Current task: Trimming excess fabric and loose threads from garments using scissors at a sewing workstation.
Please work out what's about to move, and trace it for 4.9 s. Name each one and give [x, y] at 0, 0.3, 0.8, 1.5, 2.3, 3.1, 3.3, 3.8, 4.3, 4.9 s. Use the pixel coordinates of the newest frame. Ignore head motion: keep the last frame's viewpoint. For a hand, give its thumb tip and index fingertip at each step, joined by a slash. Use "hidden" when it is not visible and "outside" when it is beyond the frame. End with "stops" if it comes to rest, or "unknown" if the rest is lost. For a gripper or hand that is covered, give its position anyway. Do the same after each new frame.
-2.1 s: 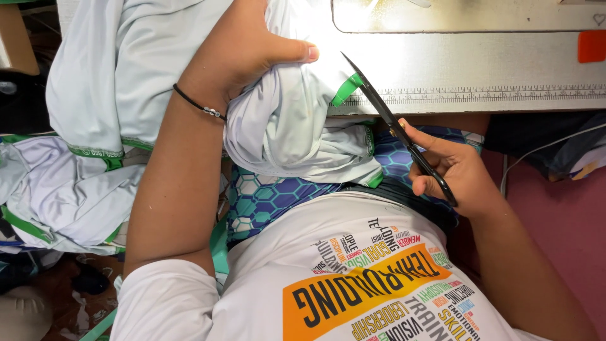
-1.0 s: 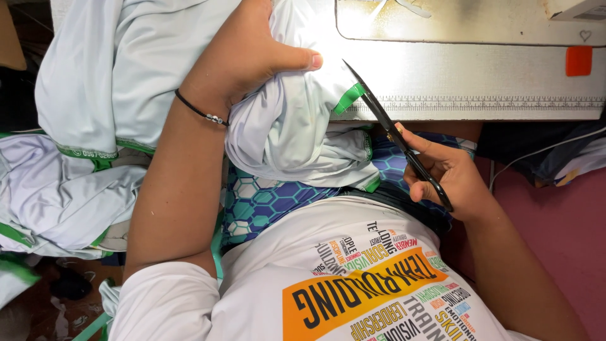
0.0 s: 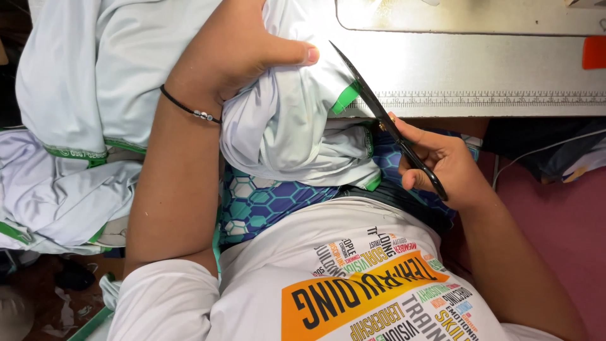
black tailor's scissors: [388, 123] [386, 125] [383, 117] [376, 114] [371, 116] [402, 130] [414, 119] [384, 108] [355, 171] [364, 88]
white garment with green trim: [287, 121] [288, 122] [298, 121] [302, 128] [295, 134] [361, 178] [350, 160] [335, 176] [70, 187] [257, 186]
left hand: [314, 56]/outside [316, 56]/outside [333, 67]/[295, 21] [339, 78]/[291, 35] [332, 87]/[303, 45] [293, 181]/[337, 225] [289, 146]/[268, 106] [331, 191]/[333, 154] outside [180, 112]/[255, 124]
right hand: [403, 182]/[394, 118] [391, 178]/[392, 120] [387, 176]/[390, 110] [374, 173]/[380, 107] [374, 169]/[379, 110] [393, 199]/[389, 128] [378, 185]/[399, 116] [348, 171]/[378, 105] [358, 224]/[382, 165] [332, 172]/[362, 79]

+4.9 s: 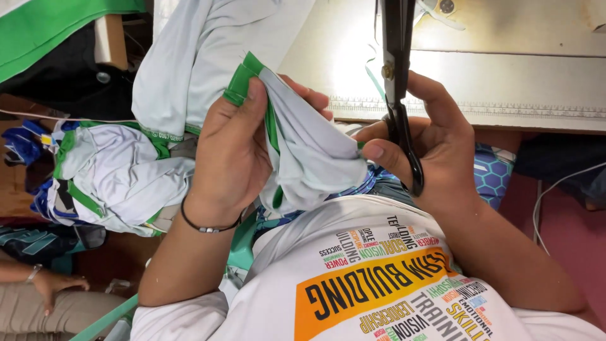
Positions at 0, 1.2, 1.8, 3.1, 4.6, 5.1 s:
black tailor's scissors: [394, 81] [412, 170] [400, 176] [388, 185] [385, 177] [384, 177]
white garment with green trim: [303, 152] [293, 164] [298, 167] [311, 163] [326, 171] [335, 175]
left hand: [260, 83]/[308, 100] [294, 136]/[286, 127] [306, 143]/[299, 130] [324, 148]/[269, 152] [323, 126]/[285, 159] [334, 137]/[298, 169]
right hand: [364, 149]/[392, 76] [430, 206]/[432, 166] [413, 213]/[416, 172] [407, 232]/[400, 187] [406, 229]/[400, 177] [402, 227]/[399, 173]

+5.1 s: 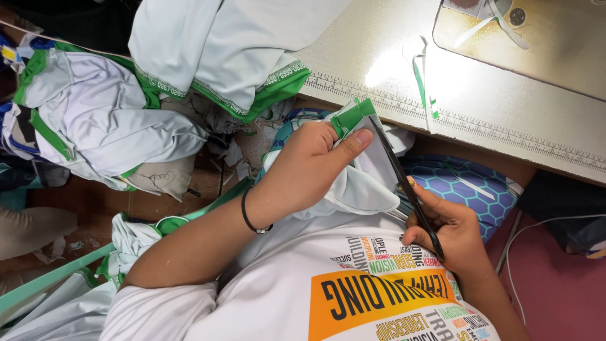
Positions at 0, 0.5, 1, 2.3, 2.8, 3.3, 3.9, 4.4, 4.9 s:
black tailor's scissors: [407, 188] [403, 183] [528, 129] outside stops
white garment with green trim: [360, 175] [358, 184] [357, 176] [386, 154] [393, 177] [383, 166] [378, 166] [378, 168] [394, 161]
left hand: [369, 133]/[320, 160] [376, 149]/[329, 170] [375, 153]/[362, 164] [391, 110]/[365, 126] [428, 138]/[412, 145] [427, 128]/[411, 116] [414, 131]/[401, 110] [417, 129]/[407, 123] [425, 145]/[411, 145]
right hand: [403, 237]/[412, 181] [400, 238]/[410, 180] [488, 170]/[540, 128] [447, 156]/[435, 155] [433, 138]/[444, 135] [424, 124]/[429, 131] [424, 126]/[433, 129] [431, 125]/[439, 118] [423, 154]/[434, 154]

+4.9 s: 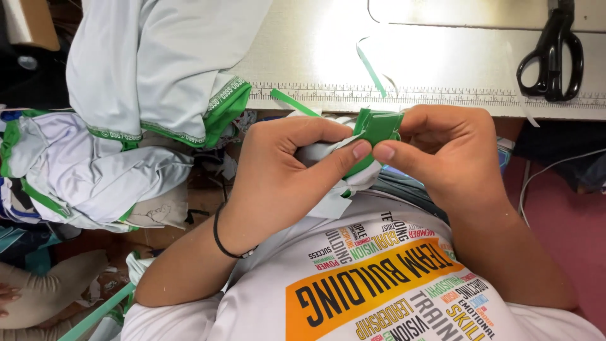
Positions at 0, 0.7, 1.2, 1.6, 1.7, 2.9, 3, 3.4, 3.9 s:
black tailor's scissors: [557, 33] [557, 33] [557, 33] [557, 33] [557, 33] [549, 112] [545, 119] [544, 116] [526, 125]
white garment with green trim: [346, 166] [350, 177] [345, 190] [351, 185] [355, 184] [297, 178] [301, 186] [332, 224] [307, 196]
left hand: [365, 148]/[356, 149] [378, 181]/[362, 162] [385, 172]/[381, 164] [387, 157]/[359, 174] [385, 149]/[345, 171] [314, 112]/[297, 127] [327, 125]/[294, 147] [355, 181]/[292, 195] [324, 151]/[248, 155]
right hand: [375, 150]/[388, 147] [378, 166]/[392, 167] [372, 162]/[388, 166] [396, 160]/[399, 148] [417, 148]/[413, 127] [480, 142]/[527, 96] [478, 144]/[524, 95] [474, 142]/[522, 95] [468, 152]/[518, 104]

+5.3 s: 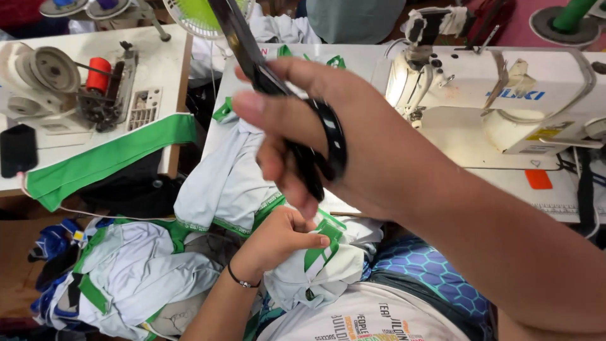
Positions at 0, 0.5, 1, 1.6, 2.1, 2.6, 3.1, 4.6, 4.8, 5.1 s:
black tailor's scissors: [275, 95] [441, 185] [423, 264] [405, 265] [400, 270] [406, 242] [453, 167] [429, 160] stops
white garment with green trim: [317, 265] [317, 252] [328, 258] [324, 261] [322, 263] [328, 261] [331, 254] [338, 252] [337, 252] [346, 248]
orange tailor's chalk: [538, 179] [538, 179] [538, 179] [538, 179] [538, 179] [538, 179] hidden [535, 178] [536, 179] [502, 190]
left hand: [331, 242]/[305, 249] [345, 218]/[302, 220] [357, 227]/[309, 222] [356, 234]/[345, 246] [354, 236]/[343, 246] [354, 235]/[330, 248] [340, 223]/[334, 228] [331, 231]/[329, 220] [336, 229]/[331, 223] [350, 235]/[348, 223]
right hand: [244, 109]/[246, 104] [448, 235]/[426, 171] [456, 317]/[426, 260] [433, 321]/[409, 260] [427, 325]/[406, 265] [427, 295]/[417, 244] [448, 203]/[456, 164] [533, 168]/[538, 165] [522, 175]/[531, 174] [485, 192]/[502, 183]

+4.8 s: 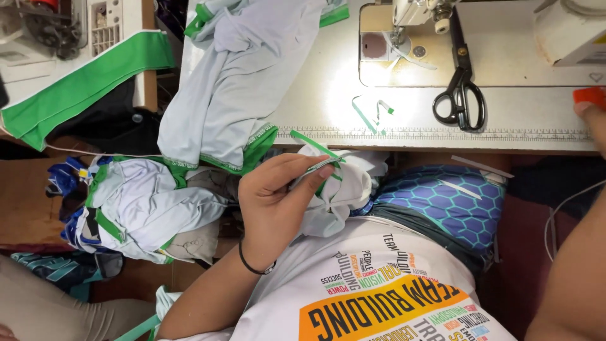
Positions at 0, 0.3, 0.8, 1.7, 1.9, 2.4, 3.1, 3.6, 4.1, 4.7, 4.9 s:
black tailor's scissors: [461, 68] [461, 68] [461, 68] [461, 68] [461, 68] [461, 68] [461, 68] [461, 68] [461, 68] [461, 68] [454, 88]
white garment with green trim: [331, 194] [342, 191] [325, 177] [332, 169] [328, 170] [324, 172] [321, 175] [322, 171] [331, 184] [328, 170] [328, 170]
orange tailor's chalk: [589, 99] [543, 113] [387, 191] [381, 181] [382, 183] [379, 176] [381, 186] [405, 185] [546, 100] [546, 93] [546, 93]
left hand: [331, 169]/[325, 161] [348, 175]/[345, 161] [351, 190]/[353, 175] [348, 191]/[355, 177] [353, 199]/[358, 181] [347, 201]/[358, 188] [347, 199]/[359, 192] [351, 187]/[357, 176] [332, 140]/[325, 143] [306, 148]/[304, 140] [320, 169]/[322, 154]
right hand: [573, 94]/[585, 92] [522, 117]/[548, 105] [379, 197]/[398, 166] [372, 190]/[381, 163] [372, 191]/[377, 166] [370, 176]/[372, 156] [368, 183]/[376, 162] [402, 171]/[414, 162] [517, 103]/[520, 82] [458, 112]/[455, 96] [458, 113]/[481, 95]

